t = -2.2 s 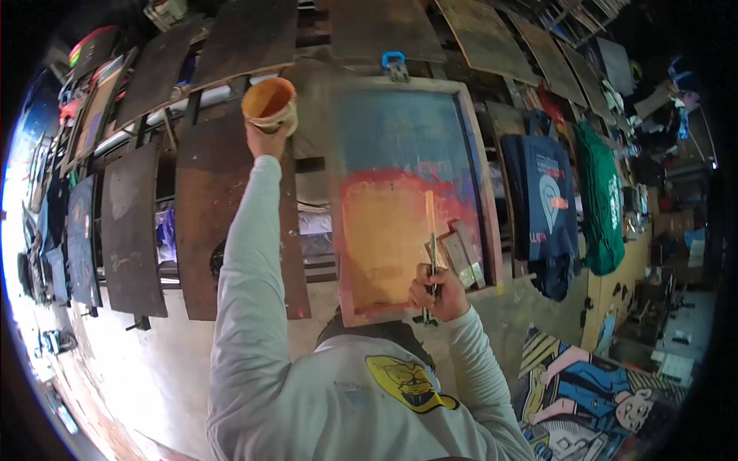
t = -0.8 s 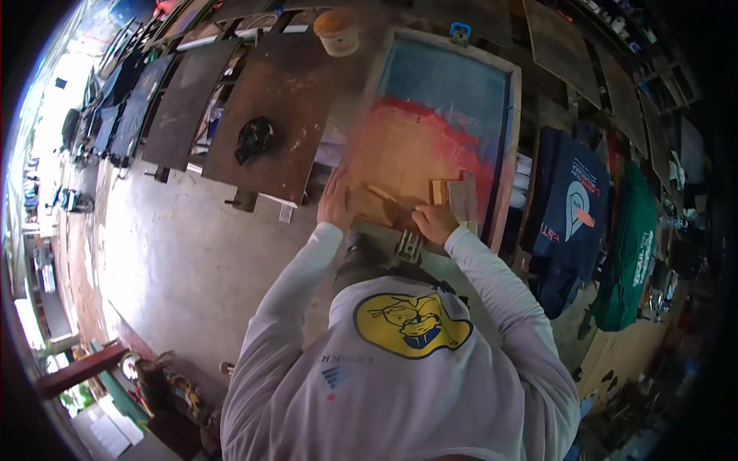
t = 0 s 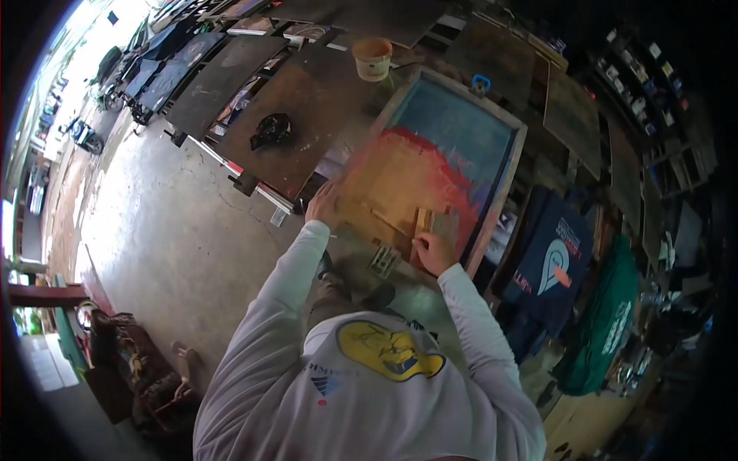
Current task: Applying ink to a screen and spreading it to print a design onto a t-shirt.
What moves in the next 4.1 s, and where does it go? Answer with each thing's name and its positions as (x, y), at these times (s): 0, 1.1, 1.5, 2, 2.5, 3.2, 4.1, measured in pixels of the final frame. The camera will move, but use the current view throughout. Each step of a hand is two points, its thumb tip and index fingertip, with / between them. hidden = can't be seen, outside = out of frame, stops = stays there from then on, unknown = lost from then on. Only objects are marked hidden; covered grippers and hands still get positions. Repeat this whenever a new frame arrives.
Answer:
thin ink spatula: (393, 226) (388, 221) (385, 210) (384, 213) (387, 215) (397, 219) (397, 219)
right hand: (414, 239)/(417, 239) (406, 232)/(410, 230) (410, 230)/(412, 225) (406, 231)/(408, 224) (409, 228)/(410, 222) (493, 211)/(474, 199) (466, 256)/(456, 238)

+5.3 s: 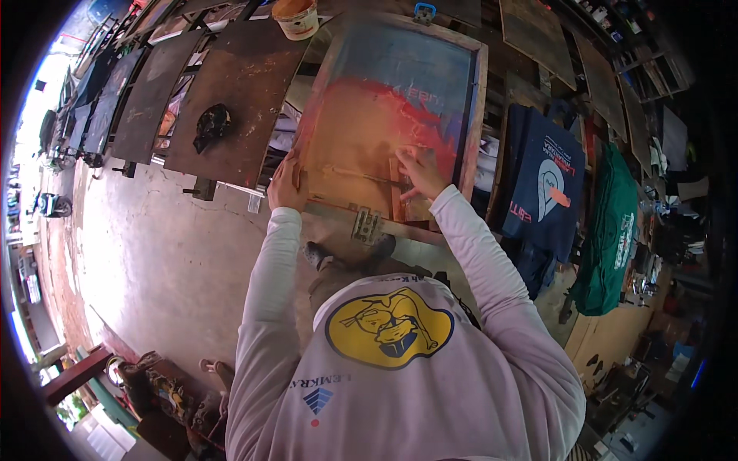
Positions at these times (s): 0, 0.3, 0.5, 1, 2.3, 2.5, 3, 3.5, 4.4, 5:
thin ink spatula: (367, 177) (367, 177) (367, 177) (371, 179) (367, 168) (361, 184) (364, 178) (358, 168) (353, 146) (344, 149)
right hand: (398, 152)/(398, 150) (457, 139)/(424, 138) (487, 146)/(441, 133) (404, 190)/(406, 178) (397, 174)/(399, 168) (391, 190)/(391, 183) (393, 190)/(391, 183) (386, 178)/(387, 174) (385, 135)/(379, 131) (382, 147)/(358, 142)

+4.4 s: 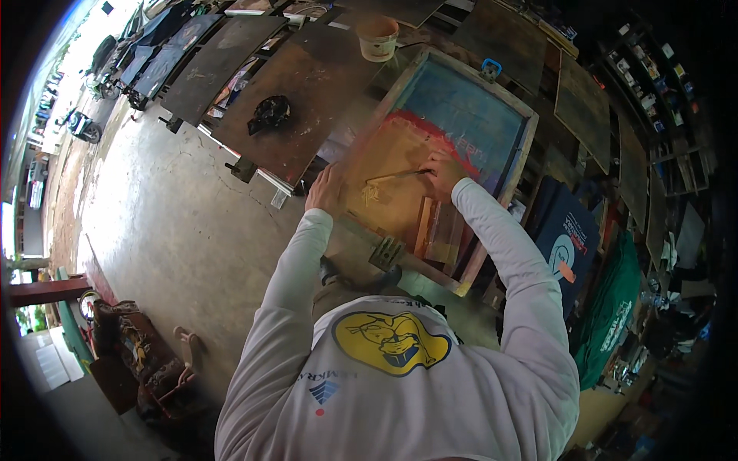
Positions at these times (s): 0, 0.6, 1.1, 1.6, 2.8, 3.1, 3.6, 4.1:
thin ink spatula: (397, 175) (389, 177) (389, 179) (395, 186) (393, 189) (406, 184) (406, 190) (394, 189)
right hand: (427, 173)/(423, 168) (422, 184)/(402, 173) (423, 190)/(402, 181) (425, 191)/(409, 186) (420, 189)/(411, 184) (427, 192)/(417, 185) (428, 215)/(421, 203) (406, 219)/(405, 200)

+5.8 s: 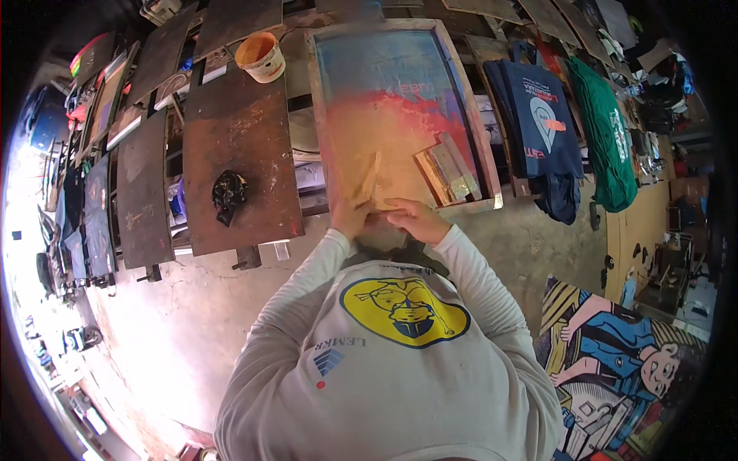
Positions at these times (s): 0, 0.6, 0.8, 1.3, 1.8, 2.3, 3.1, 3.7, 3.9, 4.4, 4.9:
thin ink spatula: (368, 184) (348, 187) (359, 201) (358, 201) (350, 185) (356, 190) (359, 206) (372, 203) (357, 197) (368, 186) (363, 188)
wooden squeegee: (446, 172) (446, 172) (446, 172) (446, 172) (446, 169) (448, 126) (398, 140) (399, 138) (397, 139) (426, 122) (388, 145)
left hand: (374, 200)/(379, 207) (335, 202)/(333, 198) (346, 218)/(344, 215) (346, 222)/(344, 216) (335, 201)/(331, 198) (346, 206)/(340, 195) (358, 227)/(352, 216) (369, 228)/(363, 220) (363, 217)/(356, 213) (354, 199)/(351, 195) (360, 205)/(356, 198)
right hand: (392, 216)/(384, 210) (492, 174)/(478, 170) (491, 172)/(478, 170) (472, 190)/(475, 176) (465, 185)/(475, 180) (463, 154)/(462, 156) (417, 163)/(425, 150) (415, 157)/(423, 147) (414, 159)/(422, 149) (437, 144)/(439, 138) (406, 168)/(411, 155)

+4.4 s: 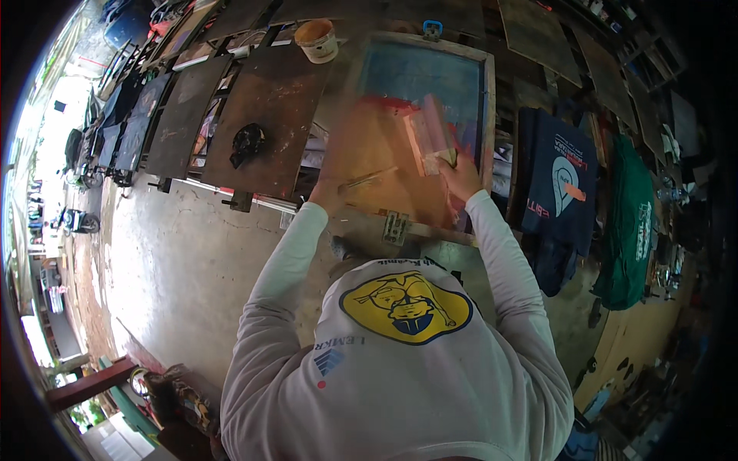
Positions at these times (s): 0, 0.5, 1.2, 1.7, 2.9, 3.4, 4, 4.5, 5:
thin ink spatula: (363, 181) (357, 180) (356, 182) (345, 179) (350, 179) (343, 178) (348, 175) (359, 182) (345, 174)
wooden squeegee: (430, 137) (387, 147) (391, 149) (365, 157) (353, 160) (352, 166) (361, 162) (372, 160) (369, 166)
right hand: (435, 161)/(442, 158) (399, 174)/(410, 165) (403, 175)/(414, 168) (380, 185)/(395, 178) (369, 201)/(381, 182) (373, 209)/(382, 190) (382, 199)/(388, 181) (396, 193)/(393, 176) (394, 195)/(393, 177)

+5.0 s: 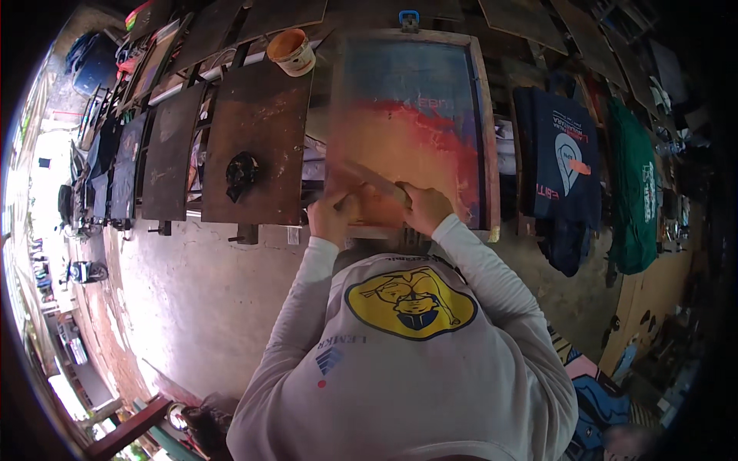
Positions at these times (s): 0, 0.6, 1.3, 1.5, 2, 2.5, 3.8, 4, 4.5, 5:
thin ink spatula: (351, 194) (346, 188) (351, 192) (355, 188) (357, 189) (351, 198) (364, 183) (361, 196) (352, 189) (342, 202)
wooden squeegee: (375, 183) (378, 192) (367, 181) (378, 172) (376, 166) (358, 182) (355, 198) (364, 171) (375, 166) (351, 183)
left hand: (351, 197)/(348, 188) (342, 195)/(346, 187) (344, 203)/(352, 196) (345, 202)/(352, 195) (356, 197)/(353, 190) (352, 200)/(350, 197) (356, 209)/(353, 203) (356, 211)/(355, 203) (339, 200)/(342, 193) (339, 207)/(343, 204)
right hand: (404, 206)/(399, 187) (393, 220)/(395, 195) (384, 214)/(386, 189) (391, 206)/(395, 182) (386, 199)/(390, 173) (384, 210)/(378, 182) (387, 220)/(380, 192) (390, 200)/(387, 176) (391, 201)/(393, 173) (367, 216)/(373, 193)

